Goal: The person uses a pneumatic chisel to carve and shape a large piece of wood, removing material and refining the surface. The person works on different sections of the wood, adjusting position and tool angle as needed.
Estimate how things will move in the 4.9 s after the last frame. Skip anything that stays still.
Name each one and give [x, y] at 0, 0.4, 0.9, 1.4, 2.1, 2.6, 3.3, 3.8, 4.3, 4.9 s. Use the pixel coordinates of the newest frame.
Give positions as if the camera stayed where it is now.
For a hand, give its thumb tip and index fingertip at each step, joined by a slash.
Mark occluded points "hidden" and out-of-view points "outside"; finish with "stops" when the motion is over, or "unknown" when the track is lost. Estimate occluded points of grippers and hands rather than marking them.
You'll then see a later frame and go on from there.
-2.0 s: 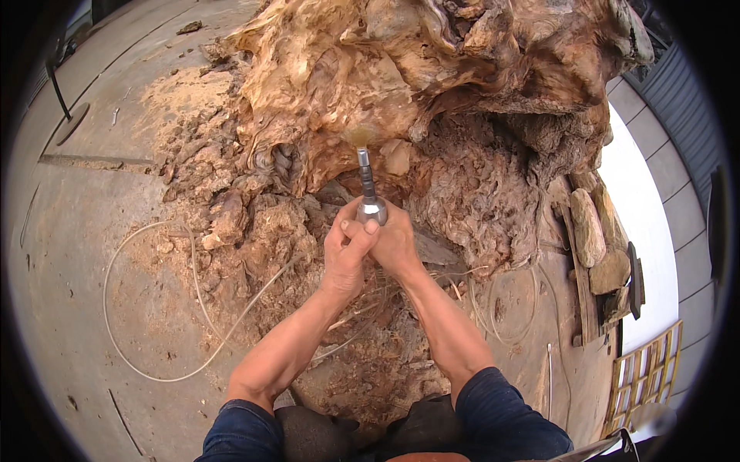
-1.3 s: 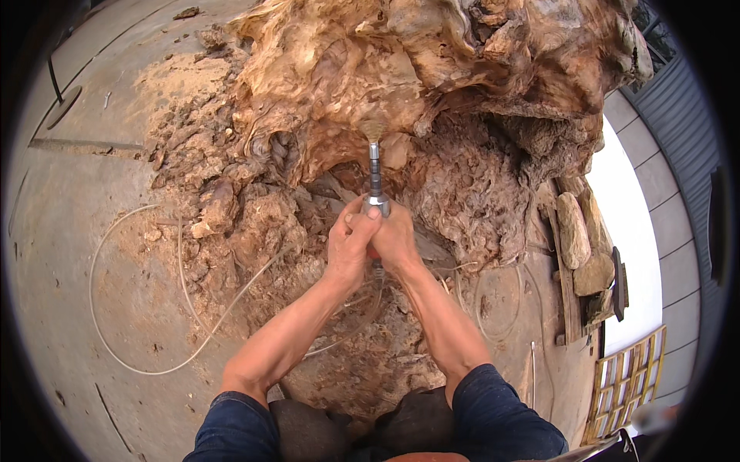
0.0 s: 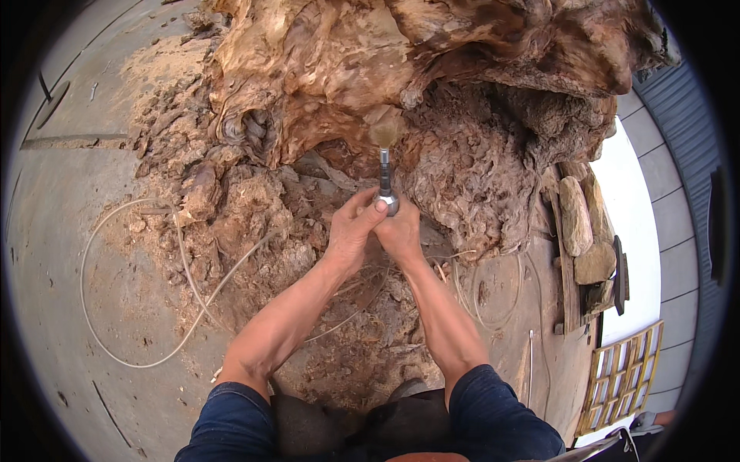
pneumatic rotary tool with brush tip: [386, 193] [364, 181] [362, 176] [370, 175] [361, 179] [360, 181] [359, 191] [362, 201] [367, 176] [360, 177]
left hand: [383, 203]/[381, 191] [384, 195]/[374, 182] [391, 190]/[383, 192] [401, 188]/[399, 189] [389, 188]/[388, 190] [387, 191]/[385, 194] [385, 201]/[378, 206] [389, 209]/[384, 213] [395, 187]/[389, 190] [387, 190]/[384, 191]
right hand: [367, 208]/[374, 200] [356, 196]/[356, 188] [353, 193]/[355, 182] [371, 189]/[372, 178] [365, 190]/[363, 183] [362, 194]/[364, 200] [357, 207]/[361, 210] [363, 215]/[365, 211] [365, 191]/[369, 189] [359, 196]/[362, 187]

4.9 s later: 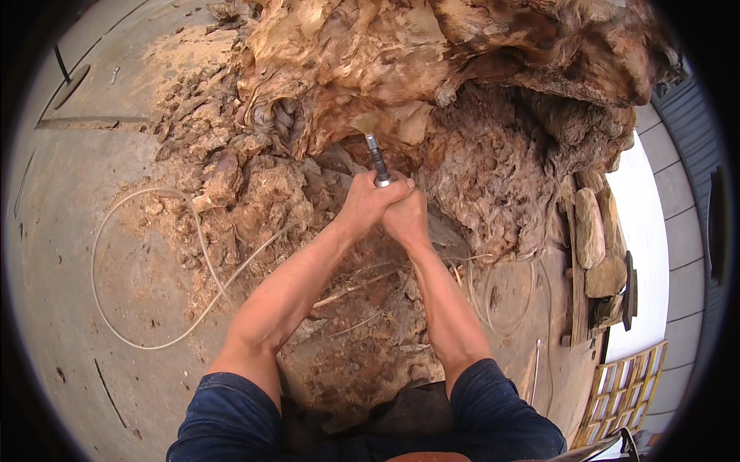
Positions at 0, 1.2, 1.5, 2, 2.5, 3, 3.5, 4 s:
pneumatic rotary tool with brush tip: [380, 172] [378, 169] [374, 184] [371, 159] [375, 170] [350, 187] [469, 247] [568, 236]
left hand: [408, 186]/[404, 187] [402, 183]/[399, 188] [398, 195]/[395, 203] [396, 174]/[392, 180] [399, 183]/[395, 189] [380, 199]/[377, 205] [458, 307]/[450, 261] [584, 219]/[585, 212]
right hand: [379, 190]/[382, 182] [377, 186]/[378, 186] [370, 203]/[374, 208] [367, 177]/[368, 170] [372, 189]/[373, 189] [358, 207]/[357, 215] [448, 272]/[450, 268] [551, 239]/[553, 245]

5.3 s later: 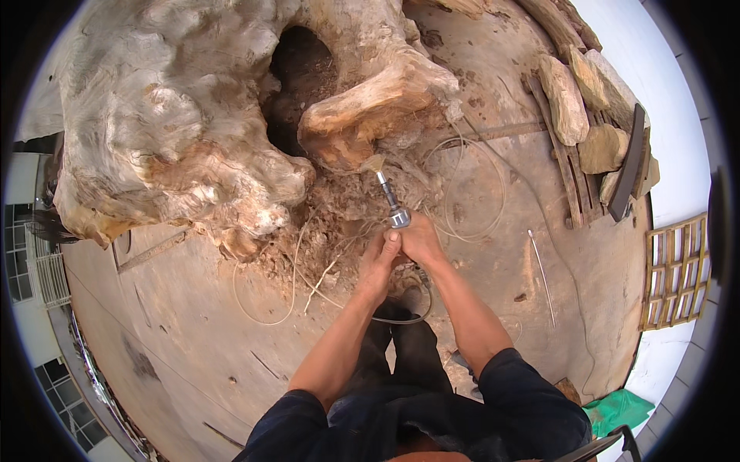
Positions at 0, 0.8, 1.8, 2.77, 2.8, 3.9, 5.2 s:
pneumatic rotary tool with brush tip: [397, 211] [347, 174] [344, 171] [375, 183] [371, 180] [403, 191] [400, 191]
left hand: [394, 233]/[397, 226] [343, 182]/[357, 174] [334, 177]/[350, 170] [367, 193]/[387, 185] [361, 190]/[381, 181] [396, 199]/[410, 197] [392, 199]/[409, 193]
right hand: [389, 231]/[395, 230] [351, 191]/[362, 194] [345, 182]/[357, 185] [378, 198]/[391, 200] [374, 195]/[386, 196] [400, 204]/[407, 210] [402, 203]/[413, 207]

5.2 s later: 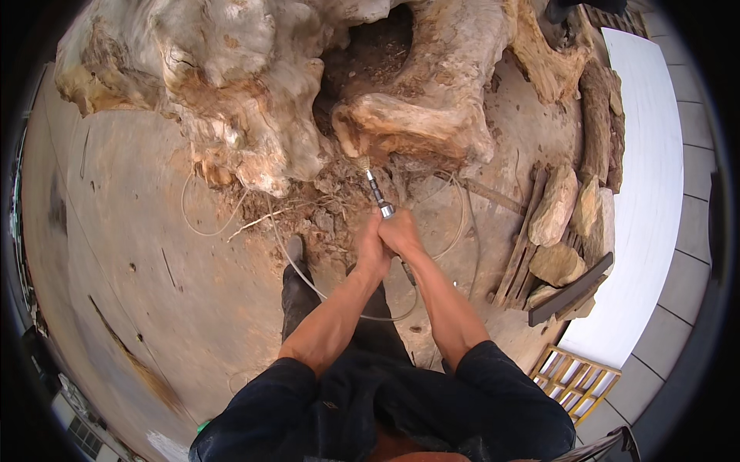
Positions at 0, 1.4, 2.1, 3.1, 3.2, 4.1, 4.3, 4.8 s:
pneumatic rotary tool with brush tip: [383, 204] [383, 196] [397, 209] [364, 175] [363, 168] [361, 159] [367, 168] [376, 178]
left hand: [373, 209]/[389, 211] [374, 200]/[386, 203] [389, 212]/[400, 217] [368, 181]/[373, 186] [368, 174]/[375, 179] [363, 164]/[372, 168] [370, 173]/[379, 175] [379, 185]/[388, 187]
right hand: [378, 216]/[384, 222] [374, 209]/[381, 213] [389, 223]/[389, 229] [362, 192]/[366, 194] [362, 185]/[366, 188] [360, 175]/[363, 178] [368, 183]/[369, 183] [377, 195]/[377, 200]

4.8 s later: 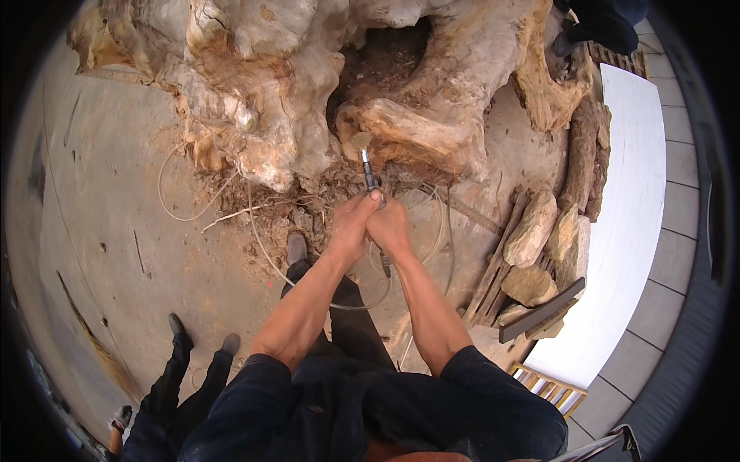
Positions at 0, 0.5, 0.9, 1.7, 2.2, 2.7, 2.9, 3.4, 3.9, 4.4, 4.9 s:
pneumatic rotary tool with brush tip: [371, 185] [386, 184] [369, 173] [384, 175] [361, 175] [367, 186] [368, 189] [358, 198] [342, 186] [364, 209] [354, 176]
left hand: [376, 192]/[383, 195] [389, 191]/[397, 194] [371, 178]/[380, 177] [387, 187]/[389, 190] [362, 181]/[369, 185] [369, 191]/[375, 195] [372, 196]/[376, 198] [364, 203]/[371, 204] [344, 187]/[352, 192] [366, 213]/[374, 217] [370, 182]/[370, 187]
right hand: [370, 202]/[369, 207] [381, 197]/[380, 200] [370, 188]/[372, 192] [378, 198]/[375, 205] [360, 192]/[359, 194] [364, 200]/[361, 204] [364, 207]/[360, 212] [356, 214]/[355, 216] [340, 197]/[341, 199] [361, 225]/[360, 224] [354, 194]/[352, 197]

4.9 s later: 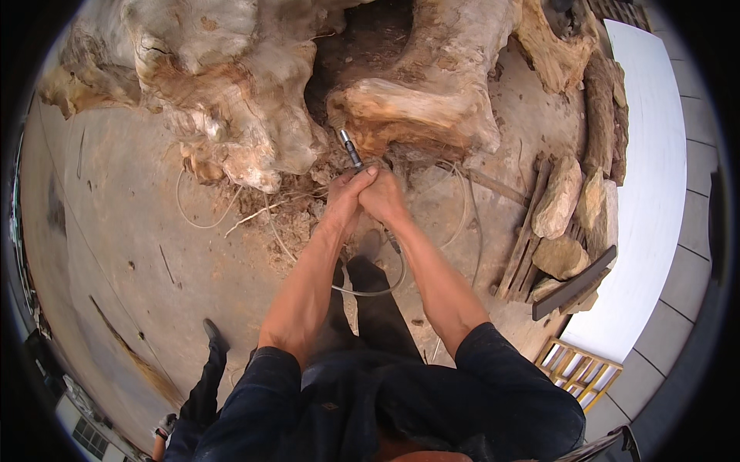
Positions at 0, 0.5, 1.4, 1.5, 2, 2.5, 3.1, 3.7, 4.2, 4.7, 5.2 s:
pneumatic rotary tool with brush tip: [357, 163] [368, 181] [383, 191] [380, 195] [379, 190] [373, 203] [390, 200] [387, 190] [391, 188] [381, 213] [387, 204]
left hand: [373, 167]/[376, 172] [381, 187]/[385, 189] [396, 198]/[398, 200] [393, 202]/[396, 203] [391, 196]/[394, 197] [387, 209]/[389, 209] [401, 207]/[402, 207] [399, 197]/[400, 205] [401, 197]/[401, 206] [391, 220]/[392, 225] [395, 210]/[393, 221]
right hand: [360, 181]/[360, 184] [372, 197]/[367, 203] [380, 206]/[378, 209] [380, 210]/[378, 212] [378, 205]/[375, 207] [377, 218]/[375, 217] [391, 214]/[387, 219] [386, 207]/[382, 213] [388, 205]/[383, 212] [379, 226]/[374, 231] [386, 217]/[379, 227]

